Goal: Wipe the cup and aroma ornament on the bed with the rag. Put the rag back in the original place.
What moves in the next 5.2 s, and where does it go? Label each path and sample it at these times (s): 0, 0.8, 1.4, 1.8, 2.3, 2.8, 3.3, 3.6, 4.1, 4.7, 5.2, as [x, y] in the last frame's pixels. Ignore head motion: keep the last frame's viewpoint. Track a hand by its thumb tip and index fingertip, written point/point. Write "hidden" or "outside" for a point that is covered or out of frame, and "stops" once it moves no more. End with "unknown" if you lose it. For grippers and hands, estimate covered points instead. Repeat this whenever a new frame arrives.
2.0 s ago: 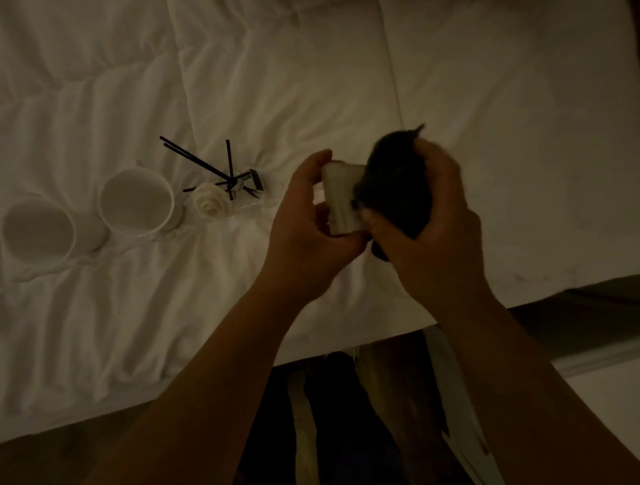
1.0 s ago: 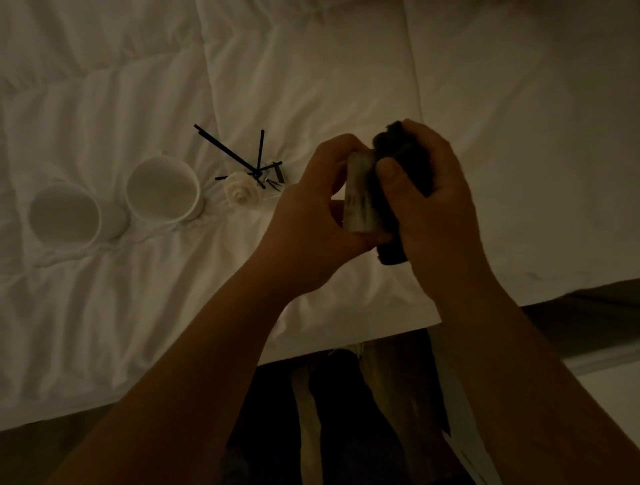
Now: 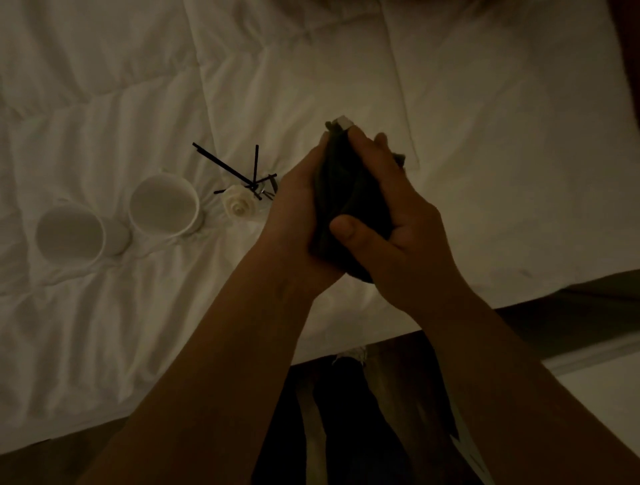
dark green rag: [350, 198] [353, 208] [391, 202] [391, 286] [418, 273] [412, 246] hidden hidden hidden hidden hidden
white no-smoking sign: [338, 175] [336, 188] [344, 188] [362, 183] [356, 178] [336, 151] hidden hidden hidden hidden hidden
left hand: [337, 137]/[387, 147] [331, 166]/[376, 167] [336, 179]/[350, 166] [352, 176]/[352, 161] [350, 192]/[348, 147] [397, 248]/[405, 238] unknown
right hand: [330, 210]/[356, 125] [329, 225]/[353, 151] [374, 185]/[386, 147] [388, 270]/[395, 238] [423, 258]/[430, 223] [422, 233]/[446, 177] unknown

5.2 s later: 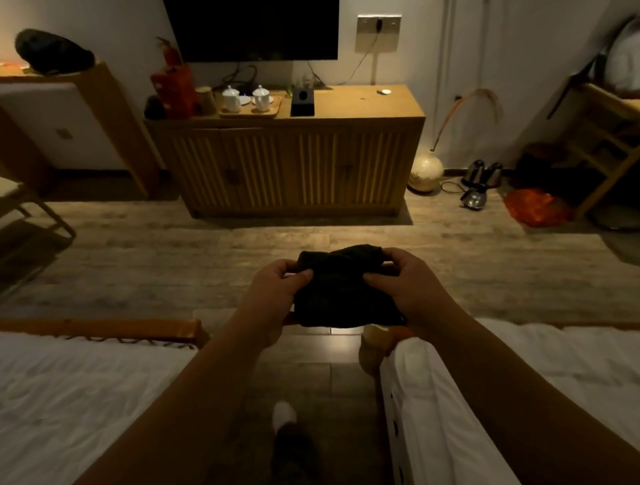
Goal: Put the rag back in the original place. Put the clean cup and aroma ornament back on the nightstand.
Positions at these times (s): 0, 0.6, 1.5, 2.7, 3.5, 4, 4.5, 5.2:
dark green rag: [343, 287] [328, 138] [337, 83] [339, 103] hidden hidden hidden hidden
left hand: [308, 272]/[311, 269] [308, 126]/[310, 127] [327, 78]/[327, 81] [332, 97]/[327, 96] [378, 59]/[387, 52] [405, 77]/[427, 67] [375, 118]/[407, 116] [359, 197]/[388, 224]
right hand: [364, 277]/[366, 253] [340, 131]/[345, 124] [344, 80]/[345, 76] [345, 100]/[350, 101] [379, 67]/[399, 65] [398, 85]/[422, 92] [362, 135]/[365, 151] [329, 214]/[302, 235]

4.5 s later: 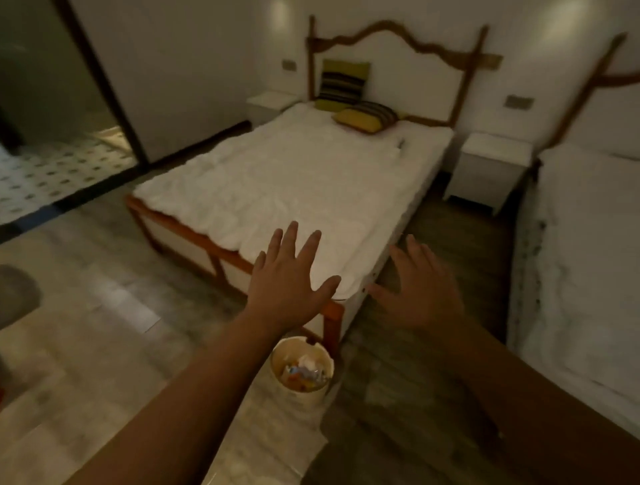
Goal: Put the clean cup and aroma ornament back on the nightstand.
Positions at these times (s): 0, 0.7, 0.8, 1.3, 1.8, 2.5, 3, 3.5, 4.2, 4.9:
left hand: [336, 276]/[314, 230] [429, 203]/[422, 176] [441, 201]/[434, 174] [489, 177]/[478, 153] [482, 129]/[472, 115] [462, 105]/[447, 101] [419, 114]/[404, 110] [404, 128]/[388, 125] [394, 158]/[381, 153] [393, 162]/[382, 157]
right hand: [365, 280]/[390, 240] [450, 230]/[485, 209] [462, 225]/[497, 207] [510, 189]/[536, 171] [497, 150]/[516, 135] [473, 115]/[476, 106] [430, 117]/[425, 108] [410, 134]/[399, 128] [394, 158]/[383, 151] [396, 160]/[385, 156]

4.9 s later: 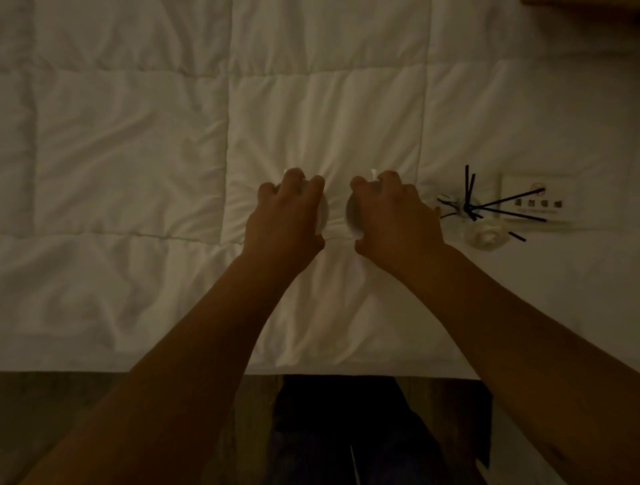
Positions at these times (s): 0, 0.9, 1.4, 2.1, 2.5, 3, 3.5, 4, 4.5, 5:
white cup: [303, 210] [328, 224] [464, 299] outside outside outside outside outside outside outside
white cup: [371, 208] [397, 243] [523, 339] outside outside outside outside outside outside outside
left hand: [318, 240]/[316, 181] [332, 260]/[355, 200] [449, 334]/[503, 285] outside outside outside outside outside outside outside
right hand: [359, 241]/[355, 181] [367, 271]/[389, 210] [473, 345]/[530, 301] outside outside outside outside outside outside outside

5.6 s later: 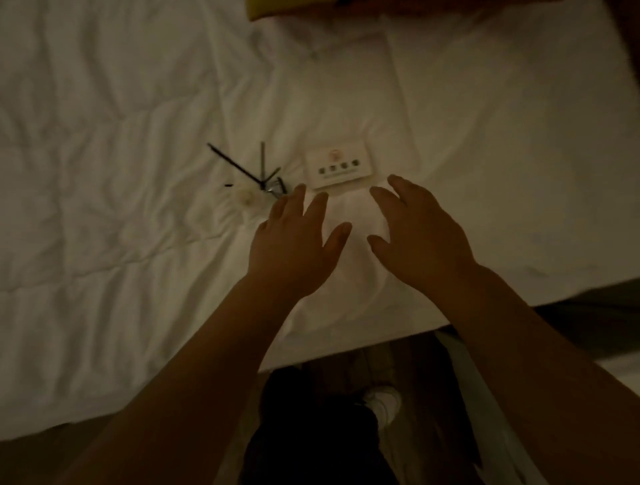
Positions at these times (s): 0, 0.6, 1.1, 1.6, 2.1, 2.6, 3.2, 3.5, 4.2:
white no-smoking sign: [338, 164] [334, 168] [332, 176] [376, 186] [533, 278] outside outside outside outside
reed diffuser with white rose: [260, 192] [273, 199] [279, 196] [323, 190] [496, 253] outside outside outside outside
left hand: [347, 223]/[320, 191] [275, 206]/[259, 177] [273, 196]/[274, 175] [323, 195]/[326, 170] [504, 261]/[520, 239] outside outside outside outside
right hand: [369, 235]/[377, 184] [316, 184]/[323, 140] [321, 181]/[326, 164] [378, 175]/[378, 179] [565, 284]/[554, 281] outside outside outside outside

